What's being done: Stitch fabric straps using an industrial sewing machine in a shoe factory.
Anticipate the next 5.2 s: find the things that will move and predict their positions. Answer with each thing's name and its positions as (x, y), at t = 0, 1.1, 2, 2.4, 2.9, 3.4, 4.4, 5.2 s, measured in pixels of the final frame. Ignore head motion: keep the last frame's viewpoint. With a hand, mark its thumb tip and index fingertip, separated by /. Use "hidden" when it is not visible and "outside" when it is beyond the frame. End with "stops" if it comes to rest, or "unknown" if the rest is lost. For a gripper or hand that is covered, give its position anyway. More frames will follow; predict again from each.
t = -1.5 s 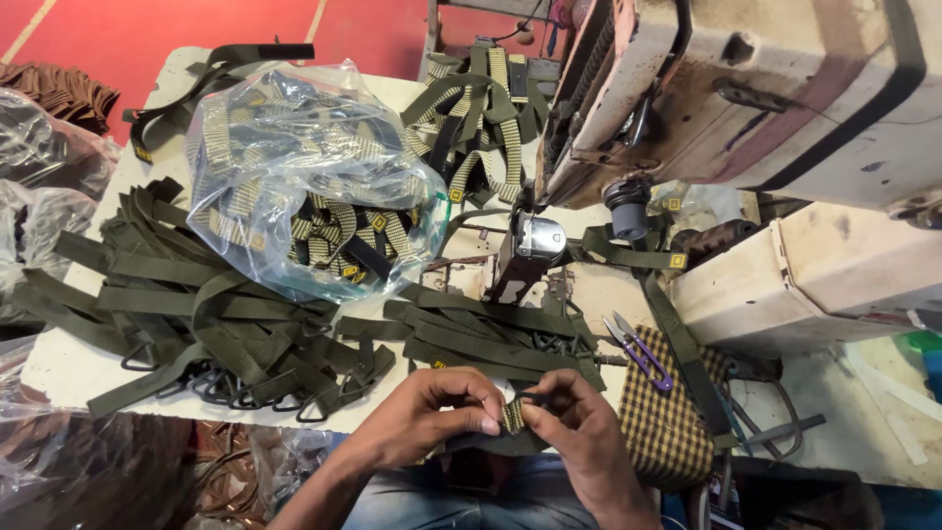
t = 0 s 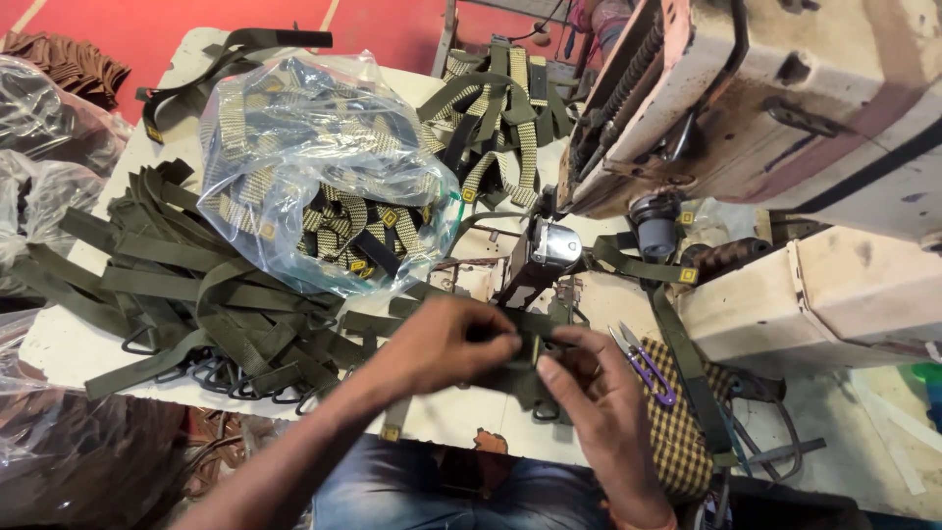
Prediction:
purple thread snips: (645, 368) (645, 368) (645, 368) (616, 359) (632, 372) (609, 417) (544, 396) (644, 381)
striped and olive strap: (533, 353) (530, 245) (533, 239) (515, 261) (511, 268) (517, 287) (517, 287) (521, 255)
striped and olive strap: (486, 219) (486, 219) (486, 219) (486, 219) (486, 219) (478, 189) (401, 16) hidden
left hand: (509, 349)/(510, 346) (516, 238)/(516, 248) (508, 225)/(514, 235) (505, 286)/(513, 246) (497, 271)/(509, 259) (493, 200)/(485, 194) (405, 65)/(381, 33) (501, 276)/(500, 252)
right hand: (545, 374)/(548, 337) (551, 255)/(553, 235) (569, 240)/(563, 227) (640, 358)/(648, 344) (638, 380)/(643, 377) (605, 422)/(587, 405) (540, 407)/(525, 373) (541, 315)/(551, 262)

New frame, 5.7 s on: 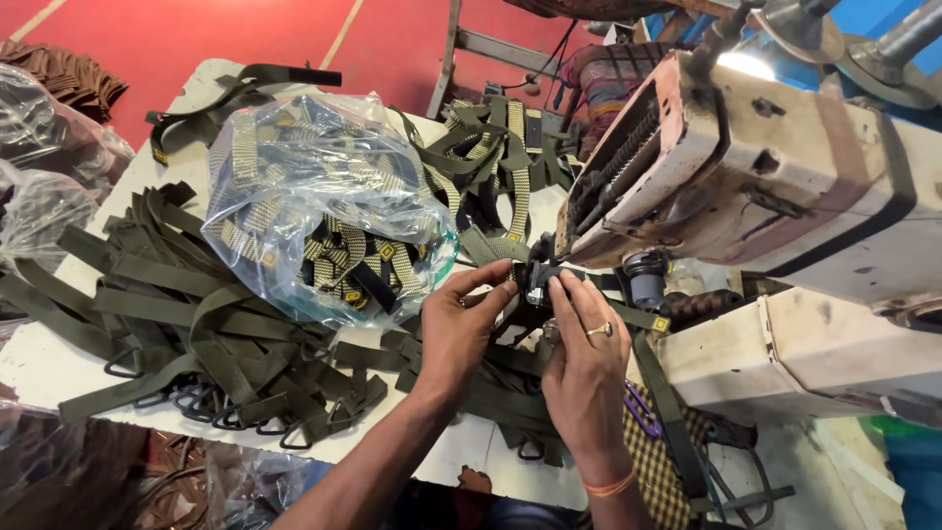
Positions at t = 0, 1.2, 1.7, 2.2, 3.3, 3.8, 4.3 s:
striped and olive strap: (530, 280) (529, 279) (528, 270) (526, 268) (519, 262) (520, 264) (496, 233)
left hand: (510, 289)/(512, 267) (513, 311)/(512, 283) (521, 302)/(521, 274) (522, 262)/(534, 236) (517, 273)/(523, 250) (528, 274)/(528, 250) (500, 266)/(504, 254)
right hand: (560, 345)/(553, 281) (538, 258)/(543, 237) (546, 227)/(550, 212) (568, 246)/(572, 235) unknown

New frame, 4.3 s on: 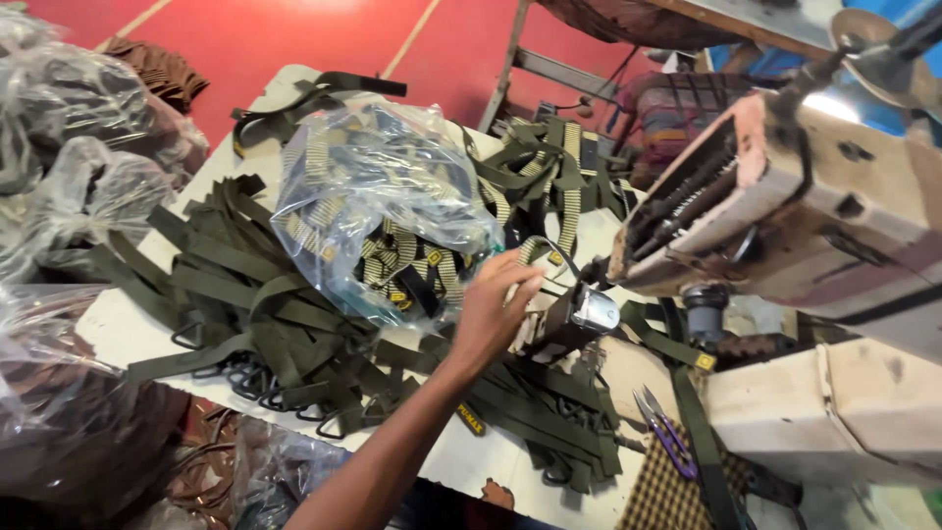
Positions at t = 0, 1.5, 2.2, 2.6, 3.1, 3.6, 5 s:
striped strap with yellow tag: hidden (452, 399) (504, 490) (466, 489) (447, 520) (429, 494) (558, 438)
left hand: (538, 284)/(542, 272) (468, 494)/(458, 484) (367, 391)/(400, 381) (298, 447)/(289, 391) (384, 498)/(415, 470) (329, 523)/(357, 489) (545, 432)/(545, 424)
right hand: (896, 529)/(897, 511) (443, 434)/(449, 429) (525, 522)/(502, 493) outside/(465, 517) outside/(524, 514) (501, 489)/(491, 468) (579, 481)/(575, 429)

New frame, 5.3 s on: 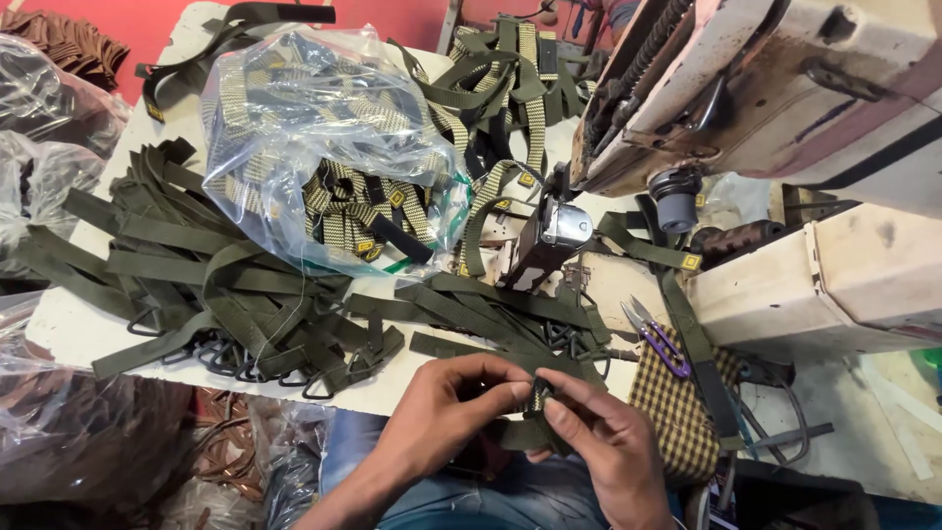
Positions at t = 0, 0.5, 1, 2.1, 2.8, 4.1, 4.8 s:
striped strap with yellow tag: (536, 395) (532, 404) (534, 405) (531, 403) (537, 396) (527, 203) (525, 201)
olive webbing strap: (524, 436) (512, 445) (512, 445) (516, 439) (517, 437) (502, 257) (501, 254)
left hand: (519, 394)/(526, 393) (524, 406)/(518, 393) (520, 407)/(520, 375) (513, 418)/(518, 411) (517, 404)/(523, 387) (519, 211)/(518, 222) (519, 208)/(522, 217)
right hand: (552, 415)/(540, 376) (542, 420)/(527, 384) (545, 422)/(528, 389) (531, 421)/(530, 391) (532, 419)/(530, 389) (554, 236)/(558, 208) (557, 225)/(562, 200)

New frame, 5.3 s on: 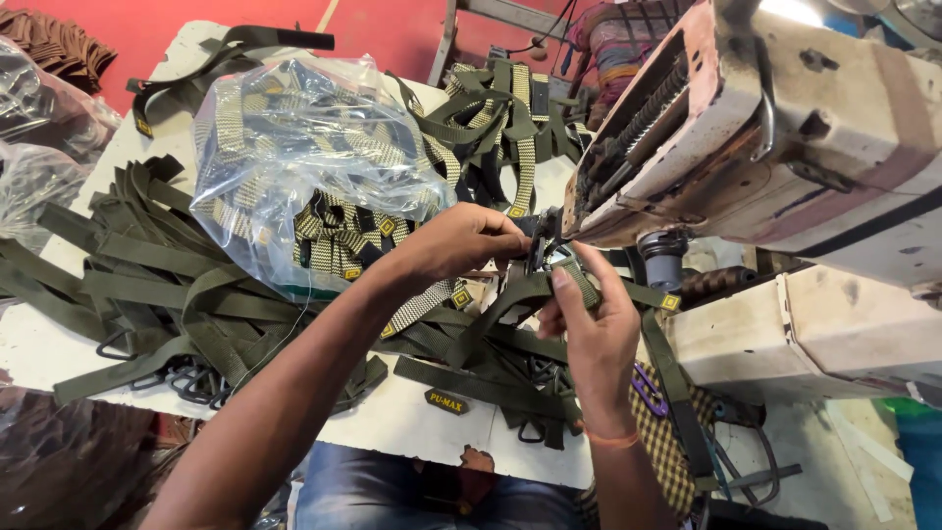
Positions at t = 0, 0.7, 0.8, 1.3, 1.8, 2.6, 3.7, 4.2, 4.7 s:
purple thread snips: (649, 392) (631, 379) (628, 381) (641, 381) (509, 415) (483, 318) hidden hidden (635, 430)
striped and olive strap: (508, 225) (508, 225) (508, 225) (486, 233) (454, 246) (436, 241) (461, 166) stops
striped strap with yellow tag: (537, 258) (521, 287) (522, 291) (522, 312) (522, 312) (522, 312) (530, 256) (520, 272) (526, 268)
olive webbing strap: (518, 293) (559, 299) (560, 300) (571, 308) (571, 308) (571, 308) (569, 295) (545, 276) (544, 270)
left hand: (527, 245)/(527, 254) (516, 303)/(524, 264) (518, 300)/(528, 259) (474, 229)/(480, 204) (458, 248)/(453, 246) (431, 256)/(422, 256) (514, 272)/(528, 214) (506, 286)/(506, 242) (502, 265)/(506, 229)
right hand: (557, 272)/(575, 240) (622, 387)/(637, 371) (621, 392)/(640, 374) (665, 388)/(664, 383) (521, 396)/(482, 392) (505, 300)/(467, 301) (565, 359)/(593, 331) (563, 342)/(549, 285) (560, 340)/(551, 271)

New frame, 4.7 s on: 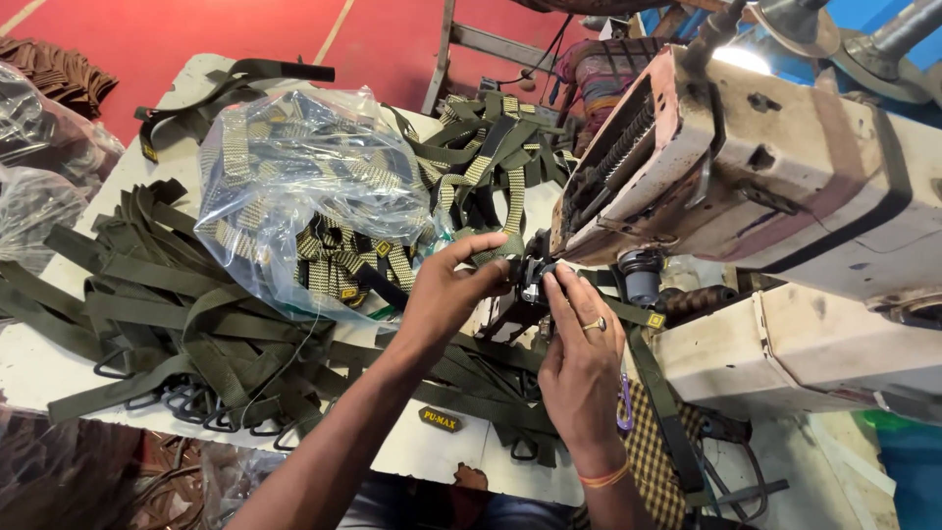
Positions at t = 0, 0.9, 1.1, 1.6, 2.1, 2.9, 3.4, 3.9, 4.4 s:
striped strap with yellow tag: (525, 271) (518, 281) (520, 280) (528, 266) (525, 268) (507, 273) (494, 235) (482, 255) (482, 255)
olive webbing strap: (542, 274) (527, 308) (528, 310) (495, 296) (489, 299) (554, 307) (561, 288) (476, 301) (476, 301)
left hand: (504, 270)/(507, 238) (498, 310)/(502, 285) (505, 302)/(508, 282) (523, 255)/(542, 244) (520, 257)/(539, 241) (518, 297)/(508, 249) (513, 245)/(527, 224) (441, 302)/(459, 280) (407, 318)/(413, 316)
right hand: (557, 339)/(549, 275) (532, 245)/(540, 229) (533, 234)/(541, 218) (537, 237)/(541, 217) (545, 239)/(545, 220) (894, 394)/(881, 363) unknown

